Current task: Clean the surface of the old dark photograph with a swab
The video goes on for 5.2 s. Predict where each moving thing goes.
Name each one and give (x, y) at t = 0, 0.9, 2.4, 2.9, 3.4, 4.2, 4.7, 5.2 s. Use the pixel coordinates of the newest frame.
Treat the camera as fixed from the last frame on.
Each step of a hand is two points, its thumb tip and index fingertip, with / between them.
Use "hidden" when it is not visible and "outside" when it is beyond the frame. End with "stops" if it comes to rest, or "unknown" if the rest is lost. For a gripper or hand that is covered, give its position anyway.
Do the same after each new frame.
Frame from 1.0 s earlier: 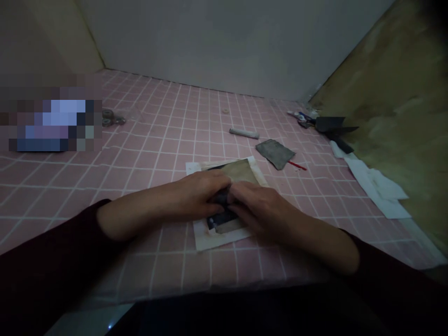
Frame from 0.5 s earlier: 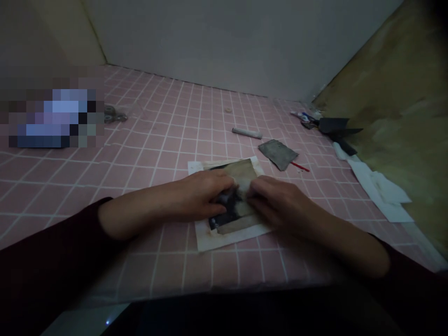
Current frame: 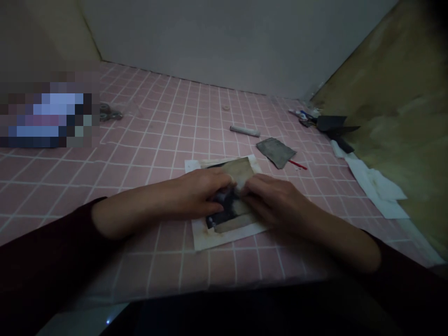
small round ring-like swab: (242, 192) (230, 192) (234, 194) (250, 195) (235, 192) (228, 196) (246, 193) (238, 191)

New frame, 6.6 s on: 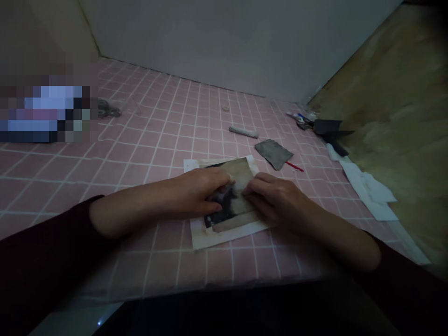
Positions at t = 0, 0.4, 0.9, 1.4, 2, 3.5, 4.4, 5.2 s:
small round ring-like swab: (244, 193) (250, 192) (245, 190) (255, 180) (248, 182) (254, 180) stops
right hand: (244, 196)/(241, 201) (253, 194)/(248, 198) (247, 194)/(248, 188) (256, 178)/(256, 176) (249, 185)/(250, 180) (254, 178)/(255, 176) (253, 181)/(254, 180) (253, 181)/(254, 180)

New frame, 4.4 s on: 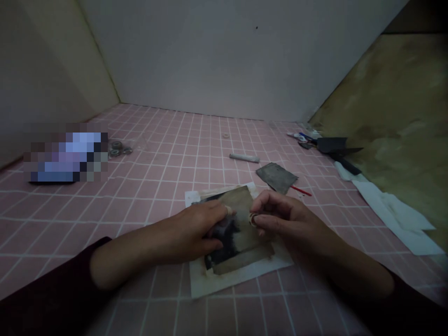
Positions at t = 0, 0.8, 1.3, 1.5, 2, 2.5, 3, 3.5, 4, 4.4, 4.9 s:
small round ring-like swab: (253, 219) (255, 219) (242, 230) (244, 225) (244, 226) (245, 230) (236, 229) (224, 228) (237, 229) (243, 228) (238, 226)
right hand: (253, 218)/(255, 216) (253, 218)/(255, 216) (249, 233)/(249, 238) (250, 231)/(248, 236) (250, 228)/(246, 231) (245, 230)/(248, 227) (241, 234)/(241, 238) (239, 234)/(235, 239) (243, 231)/(239, 236) stops

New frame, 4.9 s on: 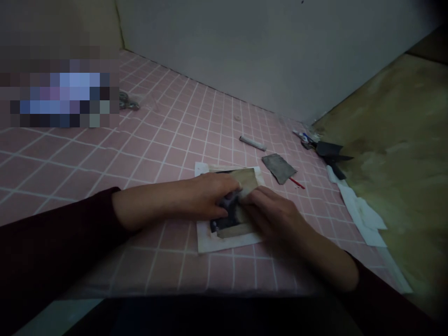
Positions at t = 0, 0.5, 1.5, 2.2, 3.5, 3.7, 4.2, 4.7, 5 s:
small round ring-like swab: (244, 201) (232, 198) (247, 203) (251, 203) (235, 196) (248, 201) (232, 196) (249, 200) (238, 201)

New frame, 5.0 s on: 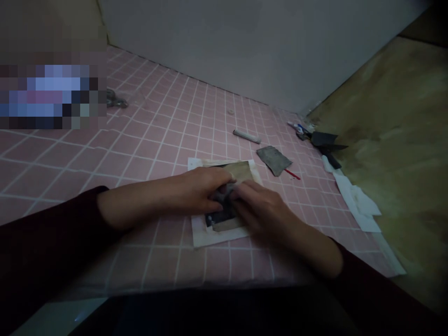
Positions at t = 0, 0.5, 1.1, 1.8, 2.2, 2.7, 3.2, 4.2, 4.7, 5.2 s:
small round ring-like swab: (232, 194) (246, 196) (236, 195) (249, 199) (236, 195) (224, 190) (244, 194) (226, 189) (244, 192) (239, 192)
right hand: (240, 201)/(237, 206) (244, 199)/(242, 203) (241, 201)/(237, 205) (249, 197)/(250, 196) (238, 198)/(237, 201) (237, 198)/(232, 202) (243, 196)/(240, 200) (239, 199)/(235, 202) (244, 196)/(241, 200) (244, 197)/(242, 202)

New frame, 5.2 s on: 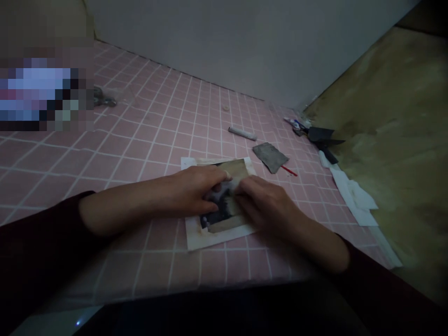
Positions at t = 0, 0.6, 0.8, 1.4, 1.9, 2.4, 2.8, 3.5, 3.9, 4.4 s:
small round ring-like swab: (235, 191) (235, 192) (224, 188) (243, 193) (231, 190) (222, 187) (223, 188) (224, 188) (222, 188) (239, 194)
right hand: (241, 197)/(239, 201) (239, 196)/(236, 200) (236, 196)/(232, 199) (243, 196)/(242, 200) (239, 196)/(236, 199) (237, 197)/(233, 200) (235, 196)/(230, 199) (236, 197)/(233, 200) (237, 196)/(233, 201) (240, 197)/(238, 202)

